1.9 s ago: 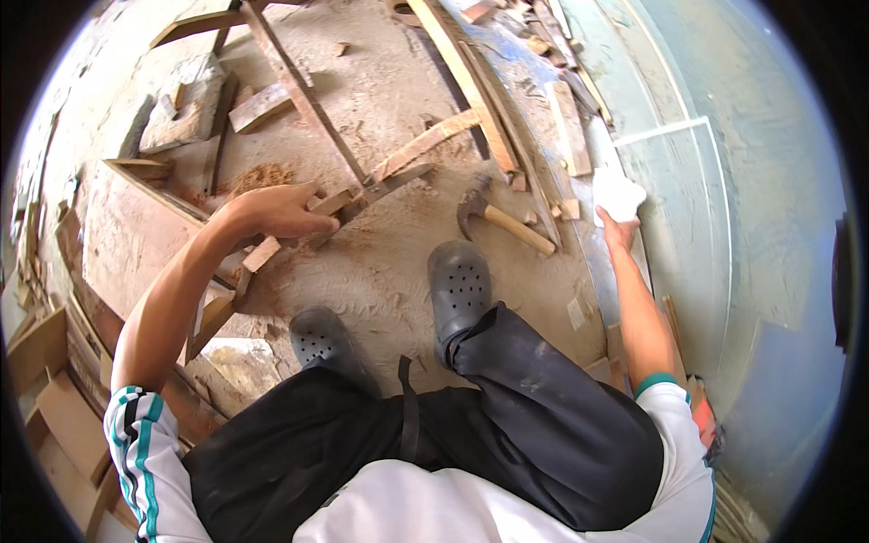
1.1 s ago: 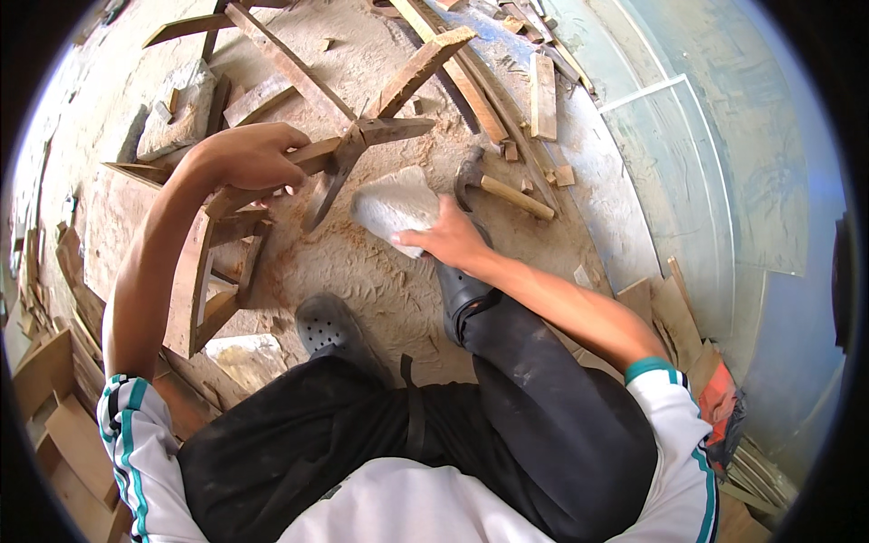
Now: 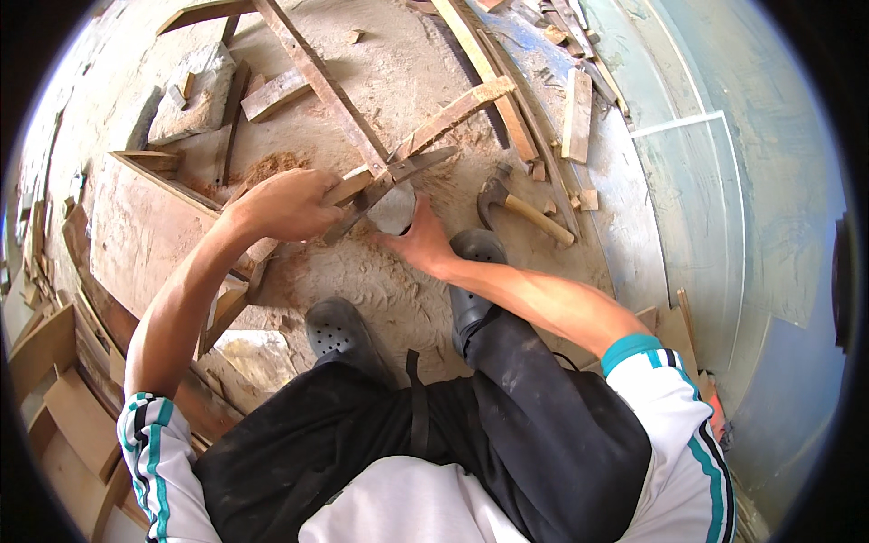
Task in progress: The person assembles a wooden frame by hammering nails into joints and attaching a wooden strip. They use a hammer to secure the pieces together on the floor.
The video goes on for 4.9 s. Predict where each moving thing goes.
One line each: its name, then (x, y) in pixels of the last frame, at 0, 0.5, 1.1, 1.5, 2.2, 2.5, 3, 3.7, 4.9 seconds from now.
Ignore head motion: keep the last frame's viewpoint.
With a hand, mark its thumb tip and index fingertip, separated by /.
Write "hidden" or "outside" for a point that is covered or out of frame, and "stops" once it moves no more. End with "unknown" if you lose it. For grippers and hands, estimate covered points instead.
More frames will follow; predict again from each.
wooden frame with crossed legs: (337, 103) (319, 89) (318, 80) (317, 80) (325, 88) (325, 91) (326, 82) (322, 89) (327, 94)
claw hammer with wooden handle: (515, 205) (515, 205) (511, 209) (544, 187) (499, 125) (480, 149) (505, 123) (471, 161) (481, 145)
left hand: (341, 216)/(335, 193) (363, 152)/(366, 142) (386, 166)/(386, 163) (392, 163)/(392, 162) (398, 161)/(399, 160) (392, 162)/(395, 156) (404, 153)/(406, 149) (396, 166)/(398, 164) (395, 167)/(396, 165)
right hand: (373, 239)/(411, 197) (468, 212)/(487, 189) (518, 230)/(528, 214) (536, 216)/(526, 209) (493, 158)/(488, 167) (473, 180)/(474, 190) (495, 143)/(506, 168) (464, 189)/(467, 204) (467, 176)/(471, 198)

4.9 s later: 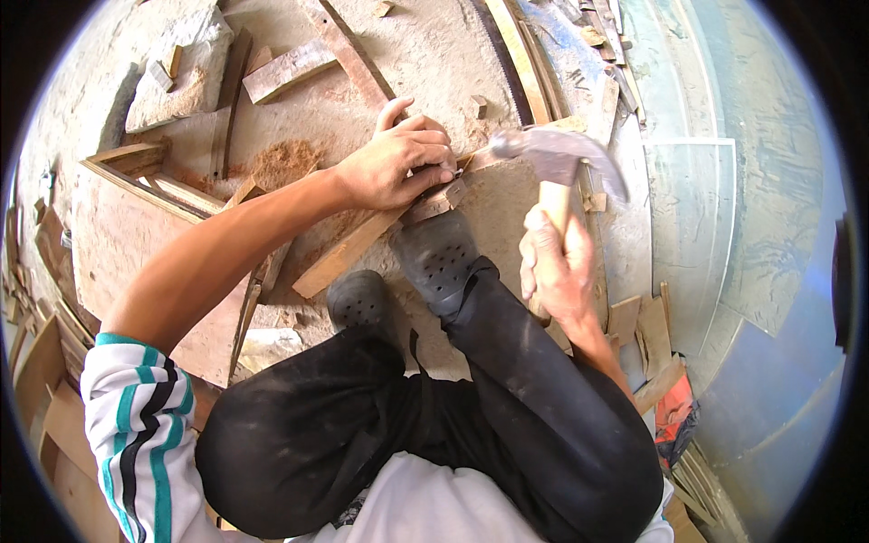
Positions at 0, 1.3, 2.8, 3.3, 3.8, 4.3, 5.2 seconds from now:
wooden frame with crossed legs: (371, 84) (387, 81) (375, 78) (394, 100) stops
claw hammer with wooden handle: (555, 190) (557, 208) (581, 203) (529, 208) (548, 229) (528, 220) (541, 203)
left hand: (445, 178)/(444, 174) (438, 131)/(432, 125) (411, 117)/(439, 108) (395, 256)/(377, 240) (440, 131)/(402, 150) (431, 127)/(405, 151) (377, 66)/(404, 75)
right hand: (535, 215)/(529, 231) (538, 228)/(532, 245) (562, 221)/(552, 230) (514, 229)/(511, 245) (522, 239)/(525, 251) (513, 230)/(517, 236) (520, 224)/(516, 236)

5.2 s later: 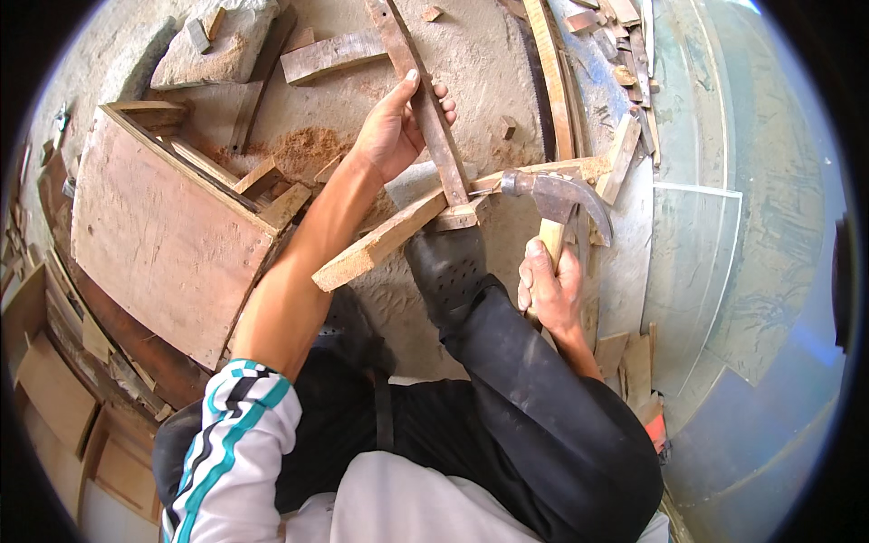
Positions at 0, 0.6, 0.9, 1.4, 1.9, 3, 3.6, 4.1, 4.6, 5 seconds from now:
claw hammer with wooden handle: (553, 228) (600, 234) (573, 222) (615, 230) (536, 225) (591, 241) (531, 219) (586, 222) (523, 221) (531, 216)
left hand: (414, 71)/(436, 84) (398, 56)/(433, 92) stops
right hand: (531, 246)/(525, 257) (569, 247)/(556, 259) (551, 241)/(544, 260) (571, 239)/(560, 254) (522, 245)/(524, 270) (558, 247)/(553, 261) (513, 241)/(517, 265) (543, 234)/(537, 250) (506, 242)/(516, 266) (512, 237)/(520, 265)

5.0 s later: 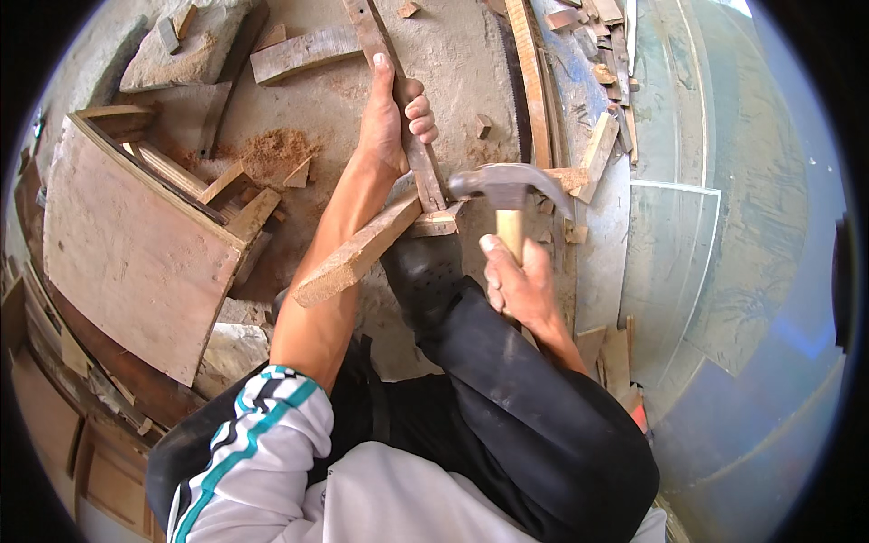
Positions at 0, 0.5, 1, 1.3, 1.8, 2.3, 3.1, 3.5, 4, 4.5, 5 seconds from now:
wooden frame with crossed legs: (402, 102) (403, 100) (402, 101) (401, 99) (401, 83) (389, 82) (372, 90) (386, 85) (385, 94) (391, 6) (386, 22)
claw hammer with wooden handle: (509, 219) (555, 217) (504, 221) (498, 223) (608, 246) (617, 236) (533, 273) stops
left hand: (376, 55)/(411, 93) (373, 54)/(410, 91) (377, 55)/(411, 92) (373, 54)/(409, 90) (398, 48)/(423, 78) (418, 74)/(415, 60) (349, 226)/(341, 197) (386, 215)/(366, 196) (353, 218)/(335, 197) (359, 93)/(337, 87) (356, 119)/(350, 117)
right hand: (490, 240)/(498, 269) (510, 234)/(514, 267) (484, 242)/(492, 265) (477, 246)/(485, 270) (586, 260)/(578, 278) (601, 245)/(590, 265) (534, 263)/(547, 264) (519, 194)/(526, 145) (515, 202)/(533, 179) (502, 92)/(522, 63) (474, 113)/(498, 94)

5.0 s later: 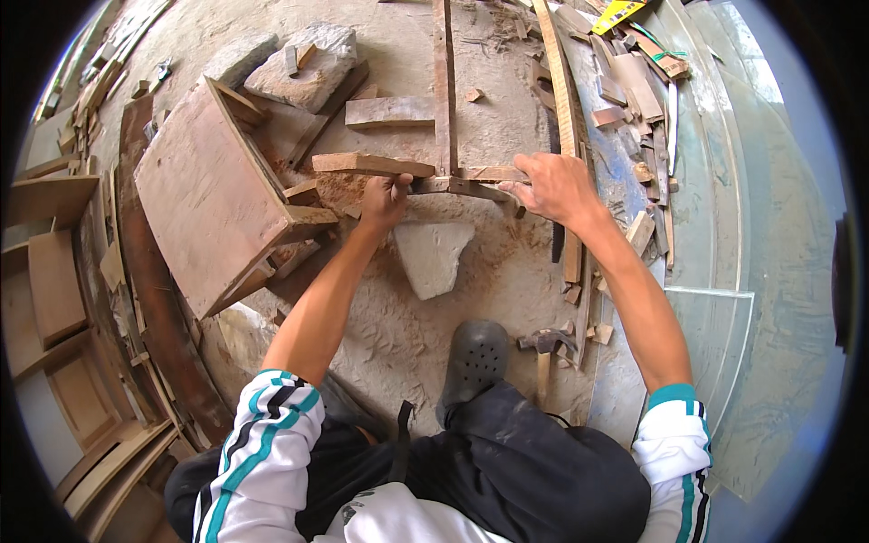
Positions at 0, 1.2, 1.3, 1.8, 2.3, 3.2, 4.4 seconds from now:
wooden frame with crossed legs: (445, 98) (443, 69) (437, 74) (439, 75) (443, 85) (448, 88) (454, 85)
left hand: (409, 172)/(409, 174) (353, 149)/(352, 147) (352, 151)/(352, 153) (348, 157)/(351, 154) (351, 152)/(362, 157) (361, 165)/(358, 171) (420, 182)/(400, 158)
right hand: (504, 185)/(528, 171) (427, 127)/(463, 97) (429, 127)/(463, 96) (428, 124)/(465, 95) (500, 184)/(524, 168) (483, 181)/(516, 159) (516, 178)/(531, 148)

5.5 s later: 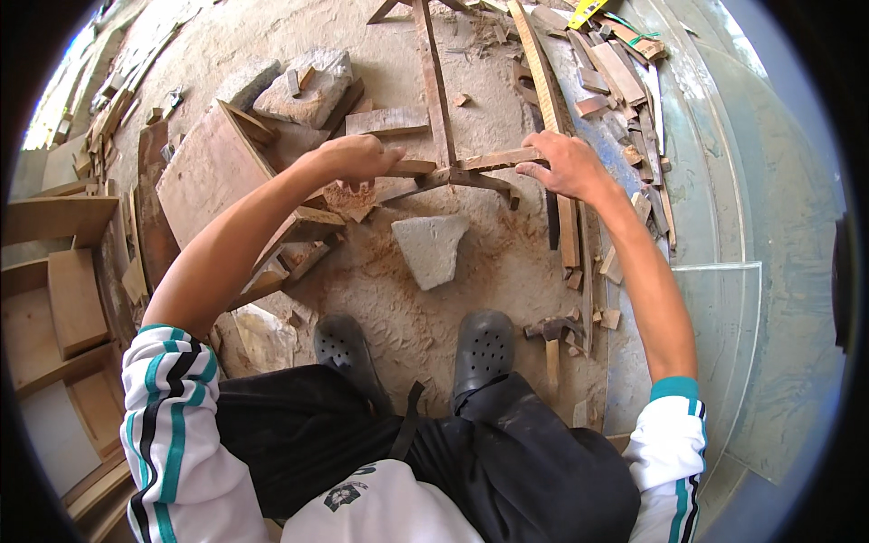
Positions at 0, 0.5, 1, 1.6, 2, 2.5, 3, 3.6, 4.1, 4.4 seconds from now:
left hand: (403, 150)/(371, 172) (383, 136)/(358, 162) (379, 127)/(359, 148) (391, 144)/(360, 168) (400, 168)/(350, 186) (395, 168)/(358, 200) (399, 158)/(363, 188) (396, 168)/(362, 203) (401, 163)/(366, 182) (392, 147)/(364, 173)
right hand: (517, 167)/(530, 143) (535, 147)/(547, 136) (534, 148)/(546, 139) (450, 126)/(478, 116) (411, 116)/(430, 133) (423, 127)/(427, 137) (417, 117)/(427, 131) (414, 117)/(424, 134) (455, 108)/(490, 114) (509, 132)/(539, 153)

